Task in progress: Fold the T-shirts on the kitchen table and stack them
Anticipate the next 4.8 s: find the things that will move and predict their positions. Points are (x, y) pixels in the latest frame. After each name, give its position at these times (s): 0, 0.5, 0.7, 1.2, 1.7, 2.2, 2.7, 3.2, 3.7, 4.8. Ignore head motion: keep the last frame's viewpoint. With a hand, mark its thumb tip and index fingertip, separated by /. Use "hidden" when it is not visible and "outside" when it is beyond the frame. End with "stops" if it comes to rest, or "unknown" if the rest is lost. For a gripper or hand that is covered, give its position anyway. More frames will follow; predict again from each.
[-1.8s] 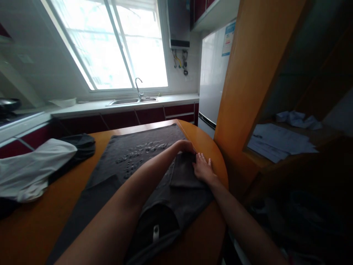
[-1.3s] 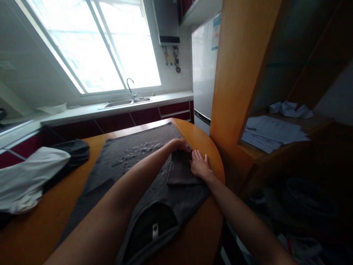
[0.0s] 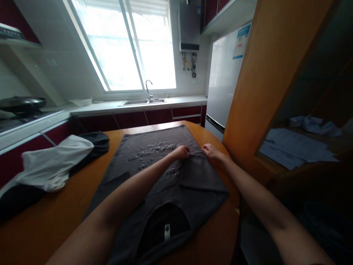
left hand: (189, 157)/(191, 152) (200, 166)/(201, 155) (193, 157)/(193, 148) (127, 184)/(130, 172) (124, 200)/(122, 186) stops
right hand: (203, 150)/(202, 150) (202, 157)/(200, 150) (202, 156)/(201, 148) (195, 166)/(197, 155) (186, 166)/(192, 156) (194, 162)/(204, 155) (193, 163)/(202, 157) (193, 163)/(201, 157) (193, 163)/(201, 157) (184, 166)/(191, 157)

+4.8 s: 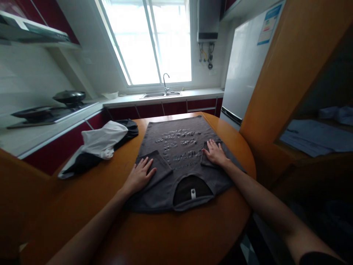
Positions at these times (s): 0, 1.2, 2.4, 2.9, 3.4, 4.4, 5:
dark gray embossed T-shirt: (181, 153) (181, 153) (181, 153) (182, 155) (183, 154) (182, 166) (179, 155)
left hand: (155, 169)/(152, 160) (165, 182)/(167, 168) (134, 218)/(144, 211) (120, 217)/(134, 210) (119, 215)/(132, 211) (102, 240)/(119, 232) (110, 175)/(116, 172)
right hand: (203, 149)/(208, 142) (203, 168)/(199, 157) (239, 184)/(232, 181) (248, 179)/(238, 177) (247, 178)/(240, 178) (256, 196)/(247, 195) (237, 153)/(235, 151)

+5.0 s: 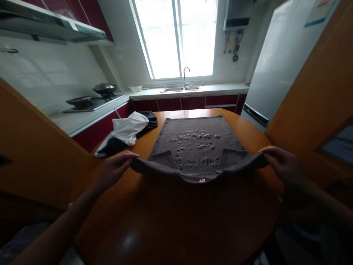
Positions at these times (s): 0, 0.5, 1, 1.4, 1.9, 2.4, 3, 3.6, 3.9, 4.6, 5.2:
dark gray embossed T-shirt: (196, 149) (196, 140) (196, 137) stops
left hand: (134, 159)/(138, 157) (156, 140)/(156, 141) (158, 133)/(158, 134) (158, 132)/(159, 133) (171, 133)/(171, 129) (193, 140)/(191, 133) (149, 153)/(146, 154) (150, 152)/(149, 154) (148, 157)/(147, 158) (196, 140)/(193, 134) (202, 151)/(201, 142)
right hand: (263, 156)/(260, 154) (234, 133)/(235, 135) (231, 128)/(232, 130) (230, 128)/(231, 129) (222, 127)/(222, 125) (200, 138)/(201, 131) (243, 145)/(245, 146) (244, 146)/(245, 150) (247, 151)/(248, 155) (198, 139)/(200, 133) (204, 146)/(203, 139)

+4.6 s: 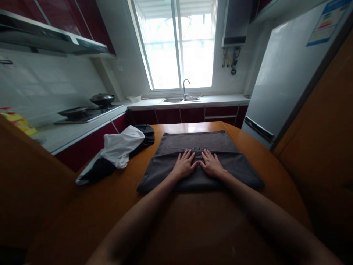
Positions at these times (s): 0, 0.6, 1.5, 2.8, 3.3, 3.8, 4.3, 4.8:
dark gray embossed T-shirt: (197, 158) (197, 158) (197, 164) (194, 205) (194, 206) (193, 212) stops
left hand: (198, 163)/(195, 154) (206, 179)/(205, 166) (136, 198)/(145, 193) outside outside (102, 244)/(105, 224) (152, 218)/(151, 196) (177, 229)/(177, 200)
right hand: (200, 161)/(202, 153) (208, 172)/(206, 161) (259, 189)/(252, 189) (294, 247)/(296, 252) (298, 257)/(300, 259) (280, 230)/(273, 209) (231, 208)/(232, 188) (216, 215)/(215, 190)

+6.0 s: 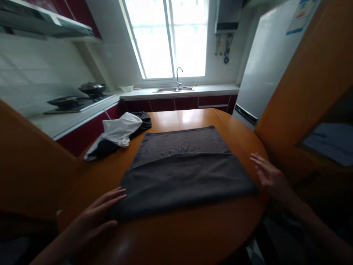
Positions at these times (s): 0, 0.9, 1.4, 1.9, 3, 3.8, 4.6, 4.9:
dark gray embossed T-shirt: (185, 167) (184, 167) (183, 182) (183, 162) (184, 158) (181, 149) (185, 147) (185, 154)
left hand: (116, 218)/(126, 197) (104, 224)/(116, 215) (68, 243)/(81, 231) (97, 165)/(100, 161) (142, 145)/(140, 146) (135, 139)/(133, 139) (123, 135)/(120, 132) (144, 144)/(142, 142)
right hand: (255, 168)/(247, 159) (259, 191)/(250, 188) (276, 186)/(270, 182) (248, 140)/(246, 138) (215, 135)/(217, 136) (218, 126)/(219, 126) (229, 116)/(231, 114) (214, 131)/(216, 130)

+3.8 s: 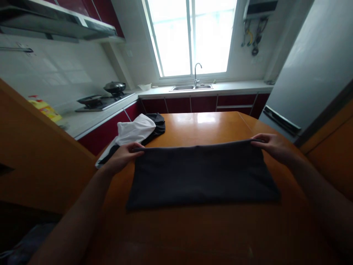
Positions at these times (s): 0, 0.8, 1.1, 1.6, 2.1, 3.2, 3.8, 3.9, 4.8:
dark gray embossed T-shirt: (200, 174) (212, 195) (204, 177) (204, 183) stops
left hand: (145, 153)/(143, 150) (129, 152)/(128, 145) (156, 156)/(153, 152) (185, 148)/(183, 140) (204, 159)/(201, 149) (193, 153)/(190, 143) (188, 162)/(185, 152) (198, 170)/(196, 158) (206, 162)/(201, 152)
right hand: (251, 142)/(251, 141) (277, 134)/(279, 131) (242, 146)/(245, 144) (218, 144)/(218, 136) (206, 156)/(207, 146) (237, 148)/(241, 141) (221, 158)/(223, 147) (212, 168)/(212, 156) (222, 158)/(225, 147)

